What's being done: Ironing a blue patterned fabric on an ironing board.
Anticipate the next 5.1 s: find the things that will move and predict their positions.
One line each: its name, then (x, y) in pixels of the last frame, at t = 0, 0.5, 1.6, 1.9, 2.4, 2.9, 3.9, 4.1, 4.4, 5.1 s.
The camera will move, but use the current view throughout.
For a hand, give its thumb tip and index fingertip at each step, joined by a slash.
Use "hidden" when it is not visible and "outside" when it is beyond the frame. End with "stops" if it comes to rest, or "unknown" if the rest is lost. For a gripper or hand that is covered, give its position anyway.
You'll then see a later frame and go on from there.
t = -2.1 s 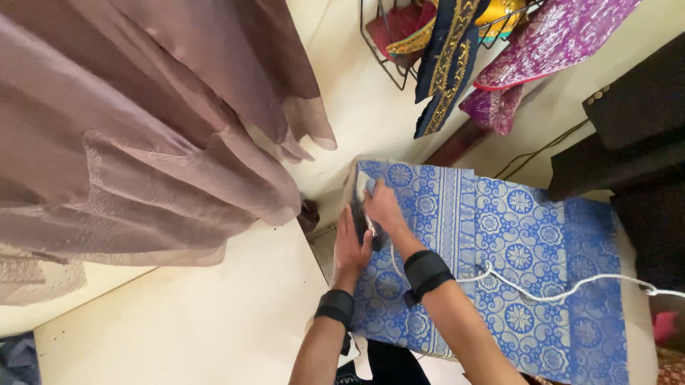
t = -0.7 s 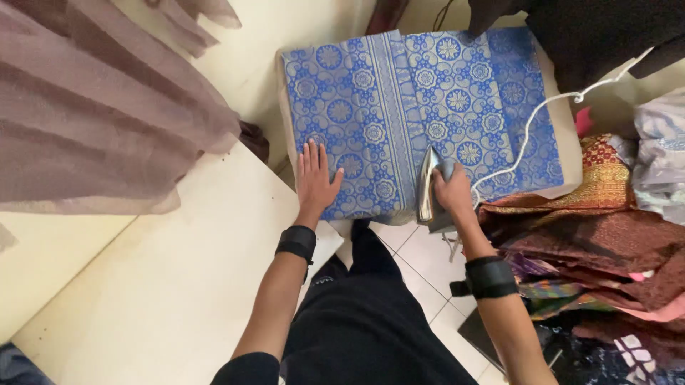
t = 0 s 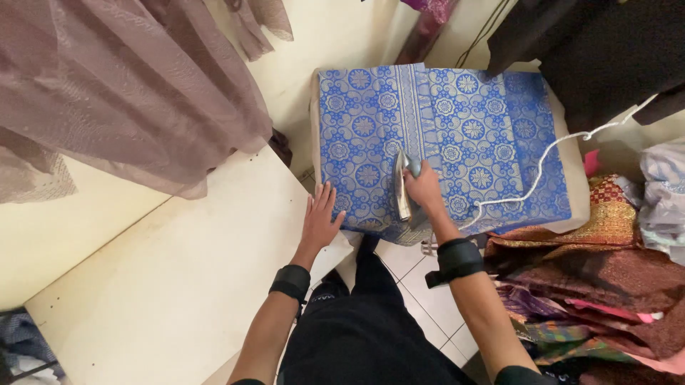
steel iron with grey handle and white cord: (410, 188) (359, 205) (366, 211) (424, 215) (437, 175) (425, 151) (373, 157) (363, 148) (356, 165) (336, 165)
left hand: (344, 212)/(333, 187) (316, 215)/(310, 198) (345, 195)/(336, 175) (361, 192)/(343, 167) (356, 179)/(336, 155) (355, 172)/(332, 149) (350, 168)/(328, 148) (345, 169)/(325, 151) (338, 168)/(318, 153) (325, 172)/(309, 155)
right hand: (405, 170)/(419, 167) (349, 190)/(364, 176) (359, 195)/(373, 188) (418, 194)/(432, 189) (435, 153)/(449, 154) (420, 129)/(434, 129) (365, 143)/(377, 133) (356, 129)/(367, 116) (350, 148)/(360, 140) (328, 146)/(339, 139)

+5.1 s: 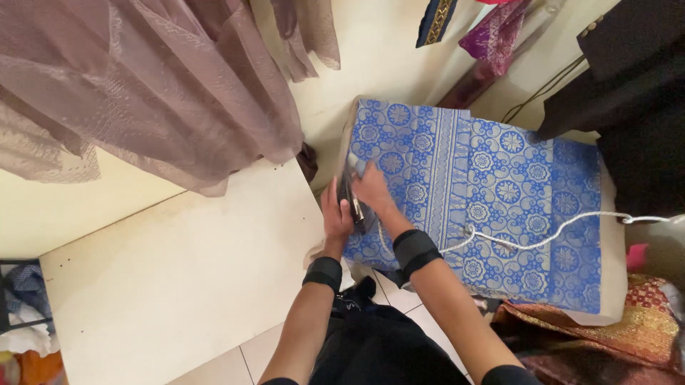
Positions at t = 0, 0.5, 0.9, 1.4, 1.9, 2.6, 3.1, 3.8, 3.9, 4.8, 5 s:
steel iron with grey handle and white cord: (359, 191) (378, 212) (441, 229) (466, 191) (468, 164) (470, 143) (449, 181) (439, 139) (437, 149) (413, 139) (412, 135)
left hand: (344, 200)/(334, 179) (356, 202)/(355, 183) (377, 205)/(368, 178) (381, 194)/(365, 165) (383, 177)/(364, 148) (384, 172)/(366, 144) stops
right hand: (355, 172)/(367, 166) (376, 197)/(389, 189) (440, 212)/(458, 203) (467, 172)/(482, 175) (470, 141)/(483, 143) (472, 119)/(477, 129) (448, 160)/(460, 160) (438, 117)/(448, 118) (436, 126)/(449, 124) (412, 117)/(422, 117) (411, 113)/(422, 112)

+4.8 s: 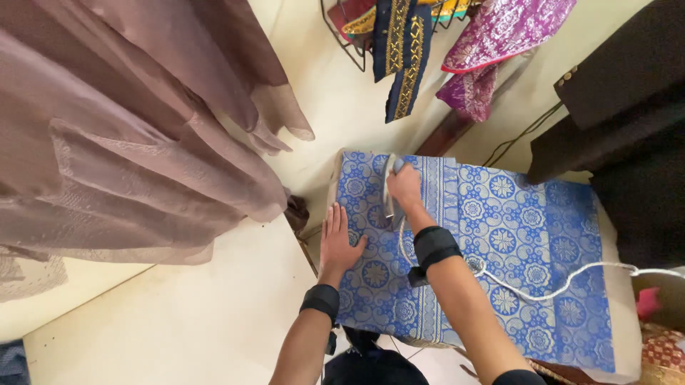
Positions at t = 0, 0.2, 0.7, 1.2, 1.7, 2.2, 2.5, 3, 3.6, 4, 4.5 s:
steel iron with grey handle and white cord: (394, 191) (392, 187) (384, 198) (376, 191) (360, 186) (357, 194) (380, 216) (430, 267) (380, 248) (362, 240) (350, 254)
left hand: (364, 236)/(340, 205) (364, 236)/(340, 206) (366, 237)/(339, 211) (370, 236)/(341, 207) (370, 235)/(341, 205) (369, 252)/(341, 223) (363, 269)/(341, 241) (362, 270)/(340, 240) (352, 274)/(333, 248) (333, 290)/(328, 265) (330, 285)/(324, 261)
right hand: (391, 170)/(401, 169) (389, 166)/(400, 163) (379, 177)/(389, 176) (368, 169)/(380, 168) (356, 164)/(366, 163) (349, 175)/(360, 169) (372, 196)/(382, 193) (425, 247)/(436, 243) (373, 228)/(384, 219) (356, 216)/(368, 211) (344, 232)/(359, 223)

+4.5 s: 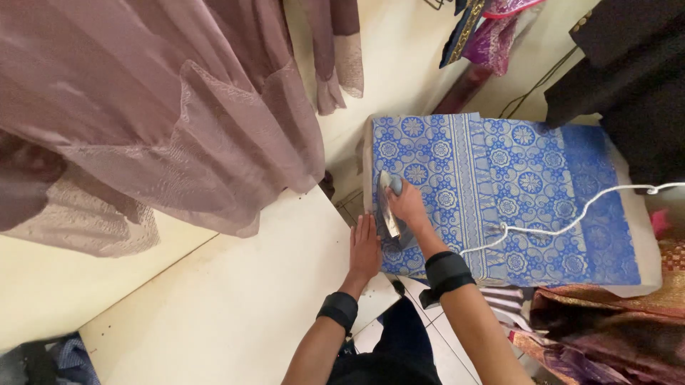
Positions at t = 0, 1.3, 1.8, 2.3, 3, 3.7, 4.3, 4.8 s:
steel iron with grey handle and white cord: (393, 209) (384, 157) (386, 198) (388, 261) (479, 268) (478, 167) (475, 150) (485, 218)
left hand: (378, 237)/(371, 215) (400, 195)/(376, 174) (397, 234)/(374, 213) (372, 254)/(360, 234) (409, 244)/(396, 218) (411, 191)/(390, 169) (412, 183)/(390, 160) (409, 220)/(391, 196)
right hand: (387, 188)/(399, 180) (380, 136)/(388, 132) (381, 181)/(389, 173) (383, 243)/(396, 229) (477, 246)/(492, 241) (476, 143)/(484, 147) (474, 127)/(484, 131) (483, 196)/(496, 198)

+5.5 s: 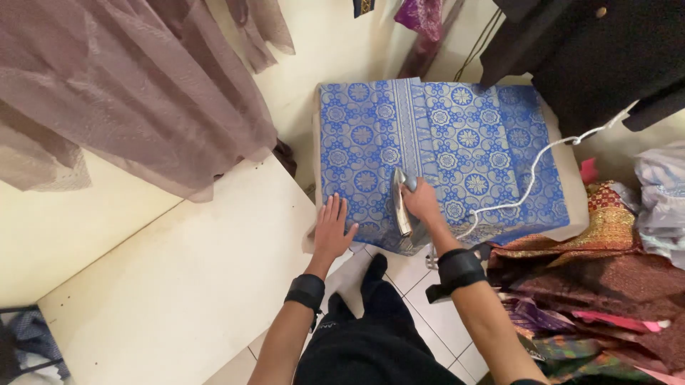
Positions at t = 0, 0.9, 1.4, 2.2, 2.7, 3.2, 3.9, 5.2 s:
steel iron with grey handle and white cord: (408, 204) (357, 199) (339, 207) (379, 179) (382, 129) (374, 103) (388, 117) (418, 104)
left hand: (355, 224)/(342, 198) (329, 230)/(318, 205) (318, 222)/(309, 202) (363, 189)/(353, 166) (362, 152)/(346, 129) (356, 131)/(337, 110) (363, 113)/(342, 90) (345, 107)/(327, 90)
right hand: (401, 185)/(413, 186) (349, 179)/(362, 173) (329, 191)/(342, 184) (371, 163)/(387, 157) (376, 109)/(389, 104) (366, 85)/(378, 82) (379, 98)/(391, 93) (414, 81)/(427, 85)

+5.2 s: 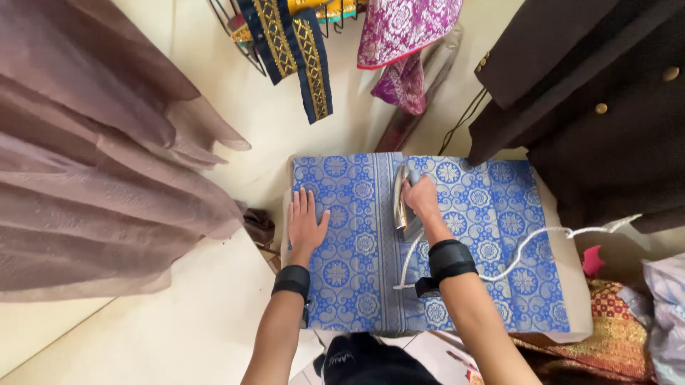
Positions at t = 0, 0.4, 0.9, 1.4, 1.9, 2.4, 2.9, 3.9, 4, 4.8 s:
steel iron with grey handle and white cord: (409, 202) (408, 214) (413, 247) (423, 328) (420, 281) (423, 342) (372, 278) (301, 290) (294, 303) (373, 275)
left hand: (327, 210)/(307, 189) (323, 263)/(304, 240) (325, 273)/(308, 248) (322, 287)/(306, 261) (320, 297)/(304, 269) (318, 302)/(301, 273) (309, 302)/(294, 278) (262, 307)/(257, 286) (259, 307)/(254, 286) (323, 269)/(304, 246)
right hand: (404, 179)/(419, 180) (401, 192)/(415, 195) (407, 226)/(418, 227) (417, 308)/(431, 308) (416, 258)/(431, 261) (415, 321)/(432, 322) (366, 252)/(380, 252) (289, 271)/(304, 267) (284, 285)/(299, 279) (369, 255)/(384, 256)

